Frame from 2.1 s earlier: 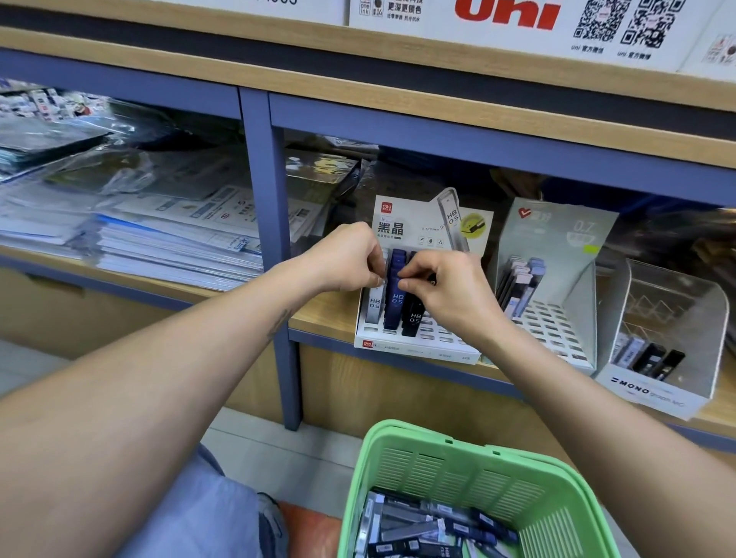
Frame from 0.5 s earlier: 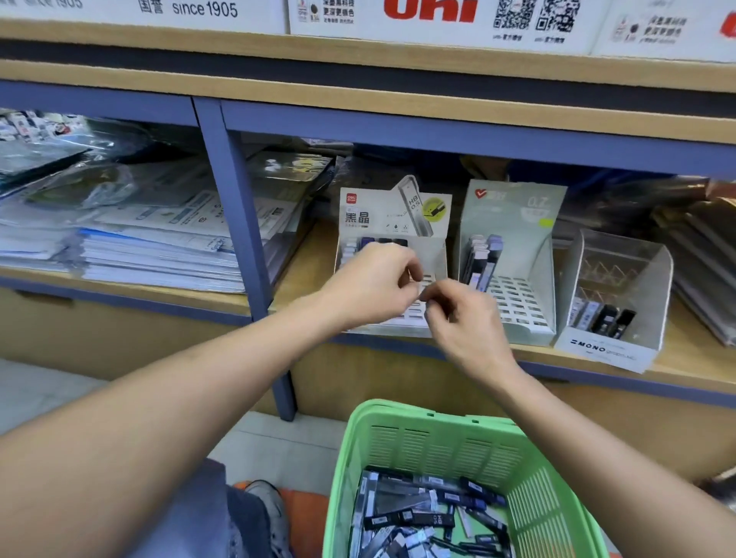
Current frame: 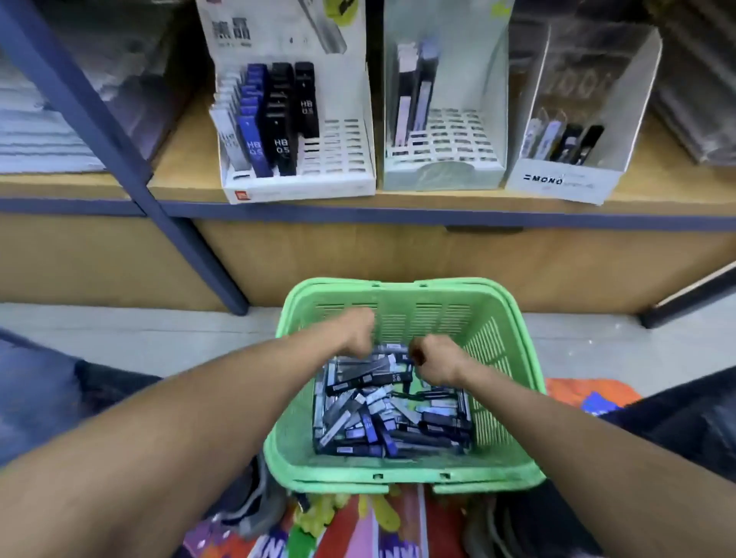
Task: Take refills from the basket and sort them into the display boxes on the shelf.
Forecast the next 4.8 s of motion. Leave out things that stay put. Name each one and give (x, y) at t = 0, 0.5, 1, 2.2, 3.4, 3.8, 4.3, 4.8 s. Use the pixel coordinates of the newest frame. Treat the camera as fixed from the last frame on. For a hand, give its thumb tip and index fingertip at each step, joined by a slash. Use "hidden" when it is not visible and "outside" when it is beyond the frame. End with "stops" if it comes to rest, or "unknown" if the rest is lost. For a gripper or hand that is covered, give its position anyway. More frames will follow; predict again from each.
bunch of lead refill cases: hidden hidden hidden (389, 382) (369, 287) (351, 172) (345, 94) (366, 74)
grey HB refill case: hidden hidden hidden hidden (434, 264) (420, 152) (399, 68) (447, 105)
grey HB refill case: hidden hidden hidden hidden (436, 305) (401, 222) (386, 138) (403, 120)
left hand: (358, 348)/(361, 349) (367, 386)/(360, 346) (370, 389)/(360, 350) (374, 407)/(368, 387) (392, 298)/(389, 285) (393, 169)/(373, 165) (386, 108)/(378, 93) (400, 78)/(391, 72)
right hand: (425, 372)/(414, 363) (407, 386)/(401, 340) (398, 390)/(398, 352) (399, 398)/(393, 369) (408, 283)/(398, 291) (379, 182)/(366, 204) (364, 109)/(350, 117) (436, 122)/(435, 138)

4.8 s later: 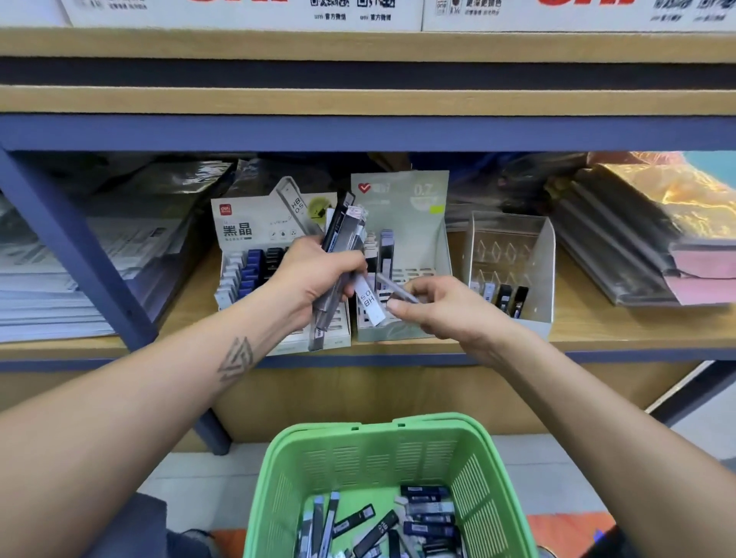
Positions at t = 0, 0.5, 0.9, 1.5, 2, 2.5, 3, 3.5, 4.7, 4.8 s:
bunch of lead refill cases: (337, 267) (314, 264) (261, 235) (183, 233) (145, 236) (147, 233) (192, 228) (233, 232) (241, 246) (240, 240)
grey HB refill case: (398, 290) (390, 289) (357, 290) (260, 304) (214, 316) (220, 317) stops
grey HB refill case: (367, 297) (343, 295) (296, 266) (229, 254) (195, 257) (198, 256) (236, 243) (301, 260) stops
left hand: (362, 269)/(356, 264) (341, 269)/(330, 258) (291, 237)/(280, 229) (214, 229)/(204, 229) (176, 232)/(167, 236) (179, 233)/(169, 236) (219, 220)/(211, 220) (256, 249)/(245, 243) (268, 248)/(261, 245) (270, 232)/(263, 232)
right hand: (391, 300)/(393, 310) (410, 294)/(404, 275) (384, 272)/(380, 263) (276, 275)/(276, 263) (225, 294)/(216, 295) (226, 300)/(218, 297) (257, 254)/(258, 242) (305, 239)/(298, 231) (315, 251)/(302, 236) (309, 250)/(291, 235)

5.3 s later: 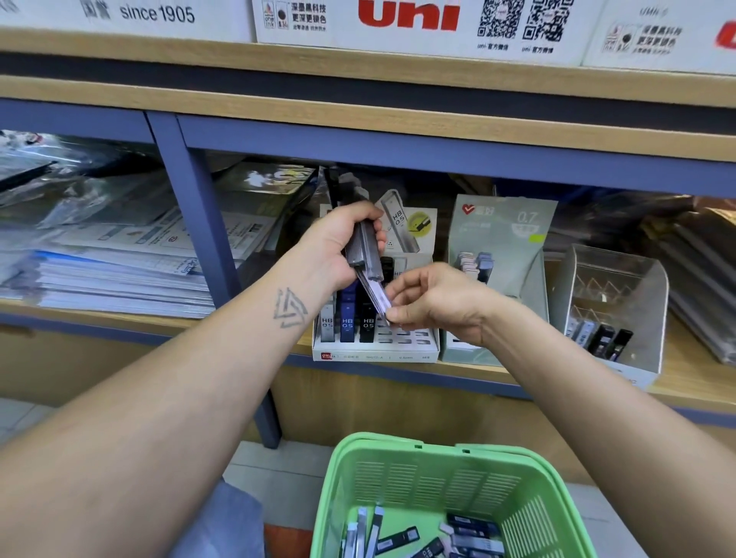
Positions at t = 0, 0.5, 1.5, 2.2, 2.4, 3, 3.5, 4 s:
bunch of lead refill cases: (359, 230) (359, 247) (328, 240) (427, 241) (446, 237) (463, 235) (449, 236) (452, 236)
dark refill case with pink cap: (374, 288) (422, 283) (401, 291) (508, 283) (527, 279) (509, 275) (509, 278) (511, 268)
left hand: (383, 218)/(380, 219) (397, 246)/(391, 246) (349, 262)/(341, 249) (445, 262)/(436, 255) (462, 253)/(452, 246) (479, 259)/(464, 241) (464, 256)/(454, 245) (468, 255)/(456, 243)
right hand: (389, 320)/(383, 303) (431, 333)/(429, 314) (406, 252)/(406, 245) (513, 243)/(514, 237) (526, 243)/(527, 238) (502, 252)/(502, 244) (508, 244)/(508, 238) (512, 243)/(515, 234)

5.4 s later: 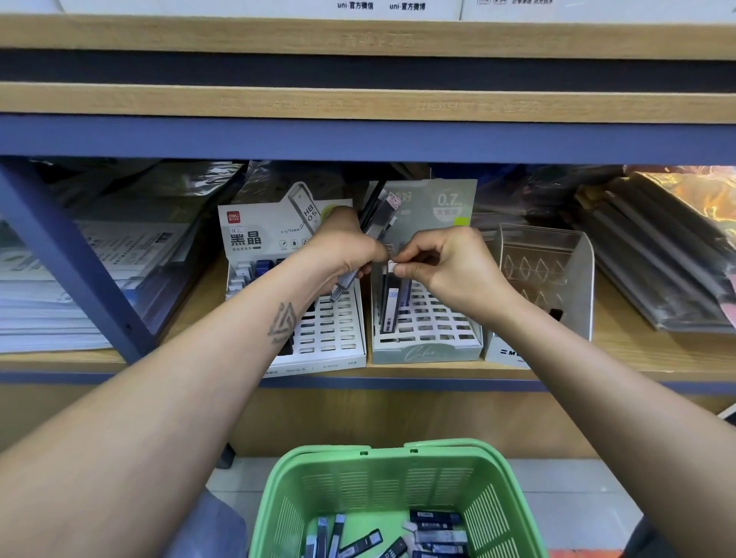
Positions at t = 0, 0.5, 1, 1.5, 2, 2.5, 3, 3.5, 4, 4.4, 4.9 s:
bunch of lead refill cases: (367, 236) (365, 237) (356, 236) (359, 260) (351, 247) (350, 237) (376, 223) (373, 226) (371, 224) (381, 239) (364, 237)
grey refill case with light blue label: hidden hidden hidden (374, 260) (389, 260) (437, 261) (430, 258) (423, 270) stops
left hand: (379, 260)/(368, 250) (378, 262)/(368, 251) (384, 255)/(369, 248) (396, 277)/(393, 274) (391, 260)/(398, 270) (383, 257)/(377, 259) (393, 249)/(378, 246) (393, 251)/(376, 246) (395, 250)/(375, 242) (423, 270)/(410, 262) (402, 227)/(398, 251)
right hand: (395, 269)/(394, 266) (394, 273)/(387, 267) (413, 252)/(401, 247) (383, 248)/(391, 249) (419, 234)/(409, 221) (451, 224)/(458, 207) (433, 236)/(434, 223) (426, 249)/(423, 242) (431, 250)/(419, 241) (412, 213)/(413, 211) (428, 219)/(433, 207)

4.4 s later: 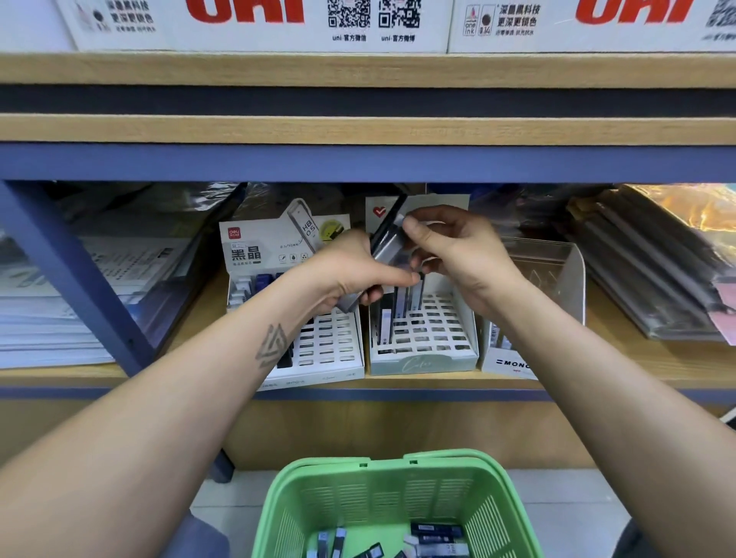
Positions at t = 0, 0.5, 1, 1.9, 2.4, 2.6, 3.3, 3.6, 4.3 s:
bunch of lead refill cases: (377, 253) (361, 252) (357, 241) (396, 230) (391, 230) (390, 231) (386, 232) (381, 229) (360, 251)
dark refill case with pink cap: (388, 253) (384, 260) (406, 268) (440, 270) (438, 280) (434, 284) stops
left hand: (419, 283)/(406, 275) (397, 242)/(394, 265) (394, 243)/(381, 256) (403, 264)/(390, 253) (402, 266)/(392, 254) (400, 267)/(391, 254) (397, 267)/(389, 258) (416, 254)/(395, 257) (394, 254)/(391, 275)
right hand: (406, 228)/(408, 226) (423, 234)/(427, 223) (434, 241)/(433, 223) (450, 242)/(443, 231) (444, 258)/(436, 251) (443, 261)/(434, 255) (443, 263)/(434, 258) (445, 239)/(438, 224) (425, 245)/(427, 227)

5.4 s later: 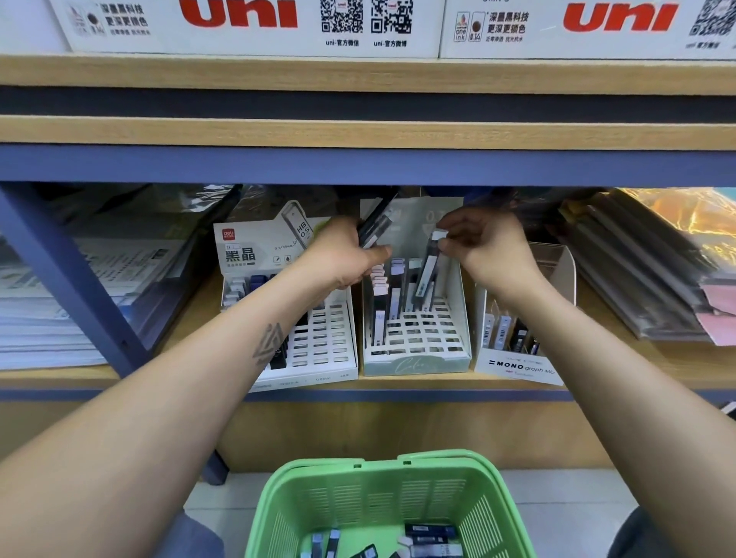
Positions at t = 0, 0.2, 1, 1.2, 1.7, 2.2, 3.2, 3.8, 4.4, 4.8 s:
bunch of lead refill cases: (370, 230) (379, 233) (375, 237) (374, 238) (381, 248) (362, 231) (376, 242) (375, 242) (377, 238) (370, 235)
grey refill case with light blue label: (428, 270) (420, 279) (412, 291) (413, 291) (412, 295) (412, 295) hidden hidden hidden hidden
grey refill case with light blue label: hidden hidden hidden hidden (388, 255) (401, 257) (422, 289) (412, 297) stops
left hand: (390, 250)/(372, 257) (399, 261)/(382, 257) (389, 272)/(379, 263) (390, 271)/(378, 265) (417, 283)/(403, 284) (382, 231)/(381, 265) (397, 272)/(378, 269) (396, 271)/(376, 267) (398, 259)/(405, 284) (380, 267)/(387, 278)
right hand: (441, 243)/(439, 229) (428, 257)/(425, 242) (426, 267)/(414, 264) (425, 269)/(413, 265) (403, 239)/(409, 235) (437, 232)/(437, 219) (429, 263)/(432, 258) (427, 274)/(411, 268) (416, 242)/(413, 232) (420, 240)/(419, 233)

